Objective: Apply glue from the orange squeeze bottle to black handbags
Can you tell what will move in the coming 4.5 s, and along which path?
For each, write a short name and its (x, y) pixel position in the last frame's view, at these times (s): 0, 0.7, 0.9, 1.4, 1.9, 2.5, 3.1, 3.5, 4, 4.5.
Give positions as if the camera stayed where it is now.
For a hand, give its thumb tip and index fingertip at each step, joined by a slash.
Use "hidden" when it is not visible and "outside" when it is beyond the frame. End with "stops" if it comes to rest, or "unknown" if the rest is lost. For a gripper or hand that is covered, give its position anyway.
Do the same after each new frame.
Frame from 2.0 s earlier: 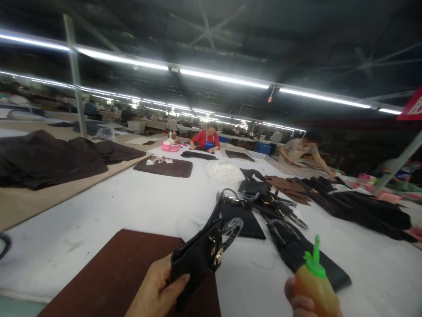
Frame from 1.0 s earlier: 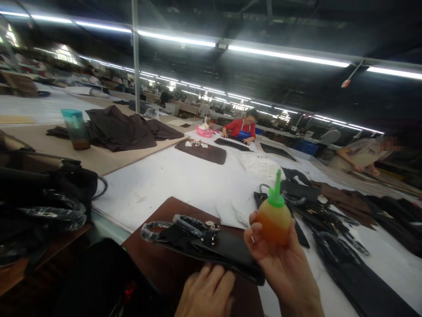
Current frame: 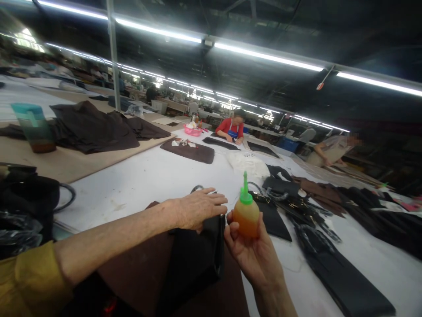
orange squeeze bottle with green nozzle: (247, 217) (259, 203) (236, 191) (237, 188) (231, 189) (231, 189) (228, 200) (228, 196) (227, 197) (225, 201)
black handbag with wrapped handles: (196, 255) (197, 222) (195, 222) (184, 237) (167, 230) (166, 232) (177, 224) (176, 222) (176, 224) (176, 229)
left hand: (200, 233)/(223, 217) (179, 256)/(188, 246) (191, 245)/(187, 236) (201, 230)/(203, 228) (97, 214)/(88, 222) (156, 212)/(166, 218) (180, 200)/(173, 188) (184, 221)/(184, 190) (188, 218)/(180, 204) (201, 213)/(192, 201)
right hand: (256, 213)/(241, 210) (273, 197)/(254, 190) (252, 185)/(235, 182) (251, 182)/(238, 179) (244, 181)/(231, 179) (242, 180)/(230, 177) (241, 188)/(223, 189) (240, 183)/(226, 184) (238, 185)/(226, 185) (237, 189)/(224, 188)

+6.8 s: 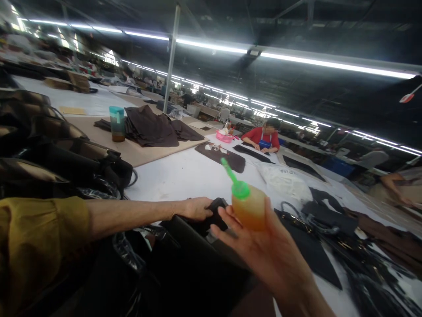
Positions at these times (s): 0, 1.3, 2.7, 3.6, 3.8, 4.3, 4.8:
orange squeeze bottle with green nozzle: (250, 207) (279, 245) (276, 252) (276, 253) (273, 254) (267, 280) (261, 299)
black handbag with wrapped handles: (191, 264) (169, 270) (174, 269) (176, 266) (177, 266) (176, 263) (175, 262)
left hand: (215, 218)/(221, 222) (206, 229)/(205, 229) (208, 224)/(209, 227) stops
right hand: (268, 196)/(239, 197) (280, 248)/(287, 228) (277, 256)/(283, 236) (277, 257)/(281, 237) (274, 256)/(278, 238) (267, 285)/(272, 261) (261, 304)/(265, 277)

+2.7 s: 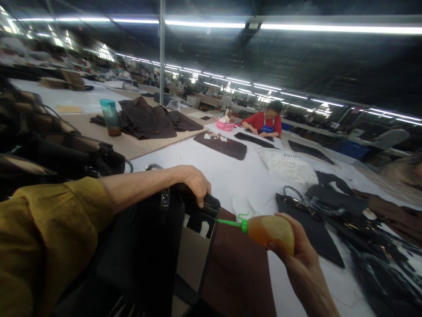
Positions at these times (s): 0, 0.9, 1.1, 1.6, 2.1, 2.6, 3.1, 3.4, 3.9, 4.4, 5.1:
orange squeeze bottle with green nozzle: (269, 232) (270, 234) (267, 235) (260, 259) (254, 277) (258, 275) (251, 249) (247, 237) (243, 244) (242, 239) (242, 243)
black handbag with wrapped handles: (164, 251) (166, 249) (167, 248) (167, 246) (166, 245) (173, 237) (187, 211) (183, 215) (174, 234) (169, 253) (166, 257)
left hand: (199, 208)/(201, 211) (201, 209)/(203, 211) (201, 208)/(203, 210) (199, 209)/(202, 211) (199, 209)/(202, 210) (203, 199)/(205, 200) (209, 196)/(210, 196) (208, 198)/(207, 197) (201, 210)/(199, 210) (196, 215)/(196, 208) (195, 217)/(194, 211)
right hand: (270, 237)/(278, 217) (270, 238)/(276, 219) (267, 237)/(273, 220) (259, 265)/(267, 242) (252, 282)/(259, 257) (261, 277)/(260, 255) unknown

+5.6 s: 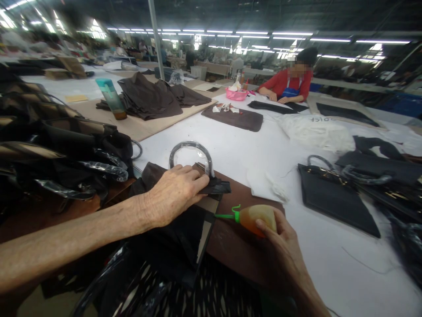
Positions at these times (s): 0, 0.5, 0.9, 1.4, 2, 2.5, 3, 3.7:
orange squeeze bottle with green nozzle: (257, 220) (259, 232) (257, 231) (258, 248) (259, 274) (262, 289) (265, 289) (266, 300)
right hand: (259, 216)/(261, 209) (259, 228)/(259, 220) (257, 227)/(260, 219) (259, 243)/(258, 236) (262, 269)/(258, 256) (266, 285)/(259, 269) (267, 282)/(263, 269) (268, 293)/(269, 271)

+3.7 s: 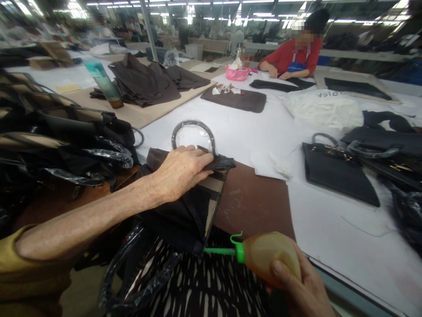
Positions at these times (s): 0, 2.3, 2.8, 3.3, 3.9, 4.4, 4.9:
orange squeeze bottle with green nozzle: (270, 259) hidden (287, 110) (304, 116) (350, 124) (345, 132) (315, 117)
black handbag with wrapped handles: (181, 207) hidden (219, 172) (217, 170) (214, 167) (212, 177) (213, 174)

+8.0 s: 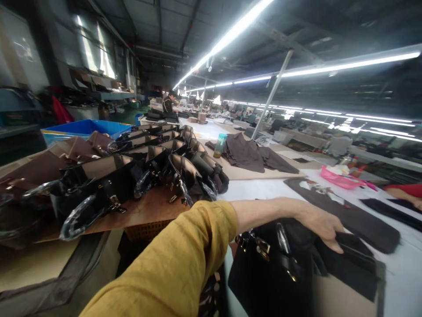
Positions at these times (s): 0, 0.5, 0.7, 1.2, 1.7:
black handbag with wrapped handles: (303, 271) (294, 311) (290, 312) (281, 309) (278, 306)
left hand: (335, 253)/(334, 248) (350, 301)/(345, 302) (349, 305)/(343, 305) (339, 306)/(332, 304) (336, 302)/(329, 300)

